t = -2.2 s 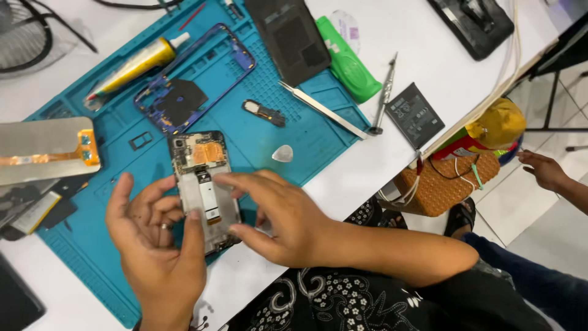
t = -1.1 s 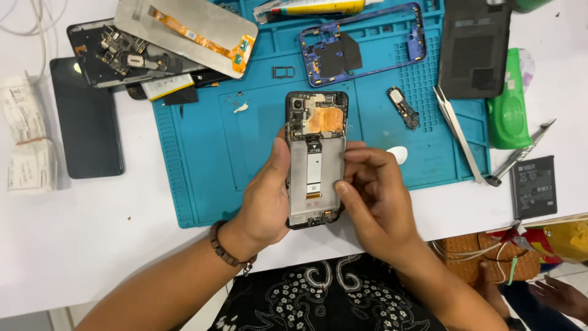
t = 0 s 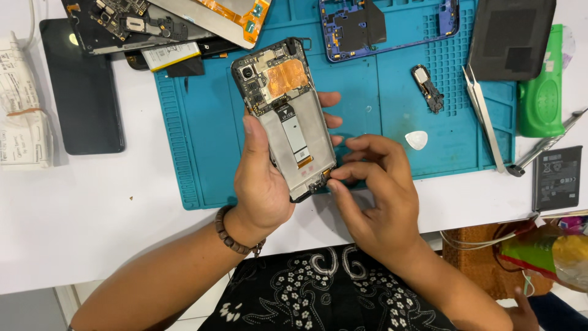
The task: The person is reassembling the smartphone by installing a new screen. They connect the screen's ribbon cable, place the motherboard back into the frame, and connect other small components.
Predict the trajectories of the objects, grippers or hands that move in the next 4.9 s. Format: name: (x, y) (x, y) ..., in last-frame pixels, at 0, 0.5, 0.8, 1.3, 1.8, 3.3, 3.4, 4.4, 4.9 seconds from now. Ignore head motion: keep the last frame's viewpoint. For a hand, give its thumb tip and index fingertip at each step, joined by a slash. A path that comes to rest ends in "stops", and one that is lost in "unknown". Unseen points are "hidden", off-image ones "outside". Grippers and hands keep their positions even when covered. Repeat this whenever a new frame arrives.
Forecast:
opened smartphone chassis with screen and ribbon cable: (288, 121) (276, 120) (275, 121) (271, 124) (276, 130) (294, 128) (313, 139) (287, 126) (292, 114)
left hand: (247, 124)/(305, 87) (240, 140)/(284, 91) (244, 149)/(283, 95) (243, 172)/(295, 105) (248, 178)/(301, 108) (242, 131)/(311, 91) (251, 136)/(317, 99) (249, 110)/(291, 73) (257, 97)/(294, 66)
right hand: (333, 183)/(337, 179) (327, 177)/(332, 174) (328, 176)/(331, 174) (323, 175)/(326, 172) (323, 179)/(328, 177) (361, 156)/(374, 139) (333, 145)/(338, 128) (308, 130)/(310, 131) (308, 113)/(299, 111)

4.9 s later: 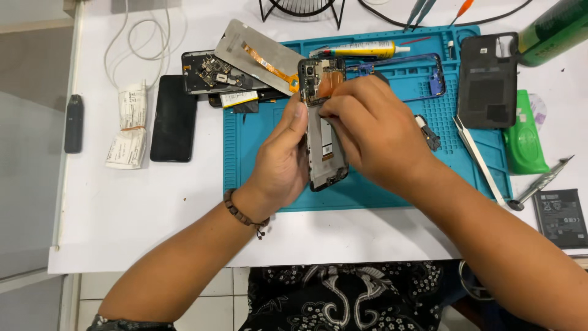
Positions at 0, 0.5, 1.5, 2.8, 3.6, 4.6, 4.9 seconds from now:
opened smartphone chassis with screen and ribbon cable: (322, 124) (317, 134) (308, 133) (299, 125) (293, 121) (283, 116) (283, 117)
left hand: (302, 109)/(326, 95) (301, 129)/(317, 110) (290, 125)/(306, 105) (281, 122)/(305, 104) (274, 114)/(297, 96) (281, 119)/(277, 93) (284, 120)/(274, 89)
right hand: (334, 116)/(328, 115) (334, 130)/(330, 133) (330, 139)/(320, 143) (318, 150)/(313, 138) (316, 149)/(314, 142) (309, 172)/(310, 150) (311, 170)/(310, 152)

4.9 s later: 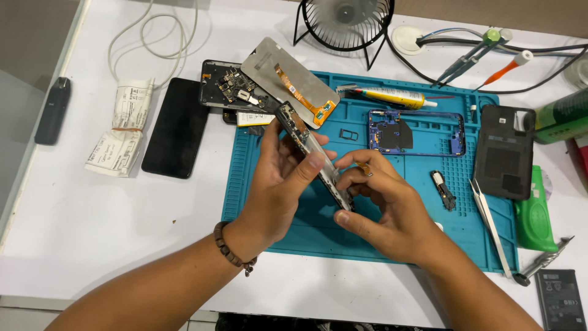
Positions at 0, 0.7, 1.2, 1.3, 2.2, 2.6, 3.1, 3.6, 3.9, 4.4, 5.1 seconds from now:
opened smartphone chassis with screen and ribbon cable: (314, 156) (346, 149) (350, 156) (351, 157) (335, 161) (338, 160) (337, 160) (338, 162) (337, 162) (347, 153) (333, 158)
left hand: (319, 162)/(306, 123) (299, 152)/(287, 123) (306, 170)/(289, 142) (306, 170)/(289, 141) (312, 186)/(302, 158) (311, 188)/(311, 152) (301, 182)/(308, 148) (303, 184)/(302, 152) (304, 185)/(309, 155) (311, 166)/(312, 147) (319, 170)/(286, 101)
right hand: (338, 221)/(336, 199) (392, 175)/(333, 165) (405, 168)/(338, 162) (406, 169)/(337, 164) (397, 189)/(375, 185) (393, 192)/(376, 189) (386, 195)/(376, 188) (387, 196)/(381, 189) (385, 198)/(377, 189) (385, 188)/(385, 190) (362, 218)/(366, 195)

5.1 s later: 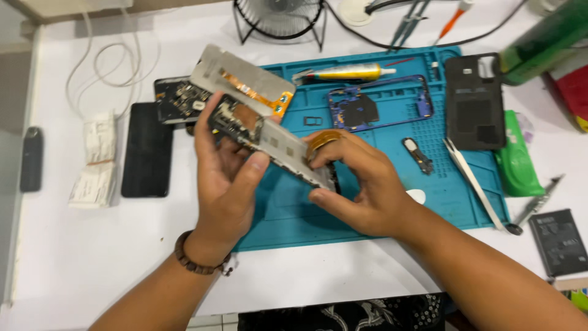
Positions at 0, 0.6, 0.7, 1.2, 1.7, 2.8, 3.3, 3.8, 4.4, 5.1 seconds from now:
opened smartphone chassis with screen and ribbon cable: (274, 144) (267, 144) (268, 144) (272, 142) (254, 161) (261, 197) (272, 184) (283, 190) (282, 197) (283, 204)
small white plastic opening pick: hidden hidden hidden hidden (413, 191) (411, 189) (326, 170) (336, 181) (334, 186) hidden
left hand: (261, 159)/(220, 99) (269, 170)/(223, 97) (270, 169)/(224, 97) (256, 144)/(222, 107) (178, 135)/(237, 109) (221, 190)/(299, 160) (225, 198)/(309, 165) (244, 213)/(314, 171) (252, 223)/(315, 176) (258, 227)/(320, 180)
right hand: (312, 197)/(317, 174) (303, 205)/(313, 182) (304, 205)/(312, 183) (335, 179)/(315, 169) (317, 176)/(296, 186) (411, 202)/(428, 195) (334, 171)/(346, 176) (343, 179)/(350, 185) (341, 188)/(348, 193) (348, 202)/(335, 205)

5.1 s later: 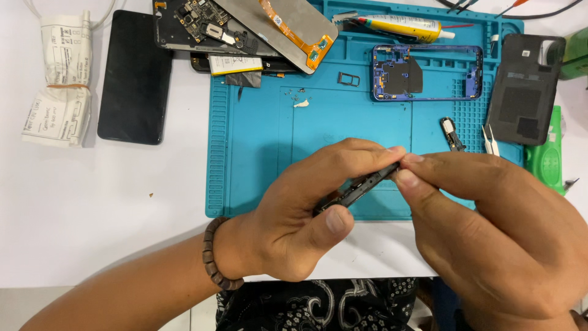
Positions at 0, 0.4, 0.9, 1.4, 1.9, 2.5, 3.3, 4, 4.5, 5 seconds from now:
opened smartphone chassis with screen and ribbon cable: (360, 187) (363, 177) (359, 166) (360, 168) (362, 169) (357, 180) (359, 178) (348, 157) (319, 152) (296, 131)
small white plastic opening pick: hidden hidden (398, 156) (395, 155) (397, 157) (399, 158) (404, 156) (422, 142) hidden hidden
left hand: (341, 218)/(398, 161) (335, 213)/(395, 150) (324, 192)/(386, 144) (327, 195)/(388, 147) (336, 202)/(392, 148) (348, 209)/(394, 152) (350, 210)/(398, 151) (302, 167)/(385, 134) (268, 116)/(359, 88) (212, 73)/(322, 55)
right hand: (430, 193)/(406, 193) (423, 151)/(405, 168) (395, 162)/(420, 166) (398, 158)/(414, 164) (406, 163)/(415, 172) (414, 162)/(410, 173) (418, 151)/(420, 171) (427, 139)/(429, 142) (384, 149)/(375, 143) (324, 208)/(352, 119)

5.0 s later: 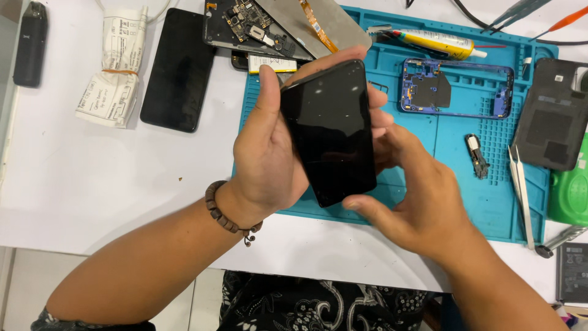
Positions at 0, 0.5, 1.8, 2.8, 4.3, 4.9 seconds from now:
opened smartphone chassis with screen and ribbon cable: (331, 131) (325, 123) (376, 107) (383, 125) (367, 148) (374, 151)
left hand: (267, 70)/(366, 63) (254, 71)/(338, 46) (355, 122)/(326, 64) (364, 130)/(336, 89) (374, 143)/(357, 94) (388, 141)/(371, 69)
right hand: (347, 209)/(382, 126) (327, 219)/(375, 116) (426, 147)/(378, 127) (433, 132)/(423, 109) (411, 148)/(417, 132) (409, 155)/(416, 136)

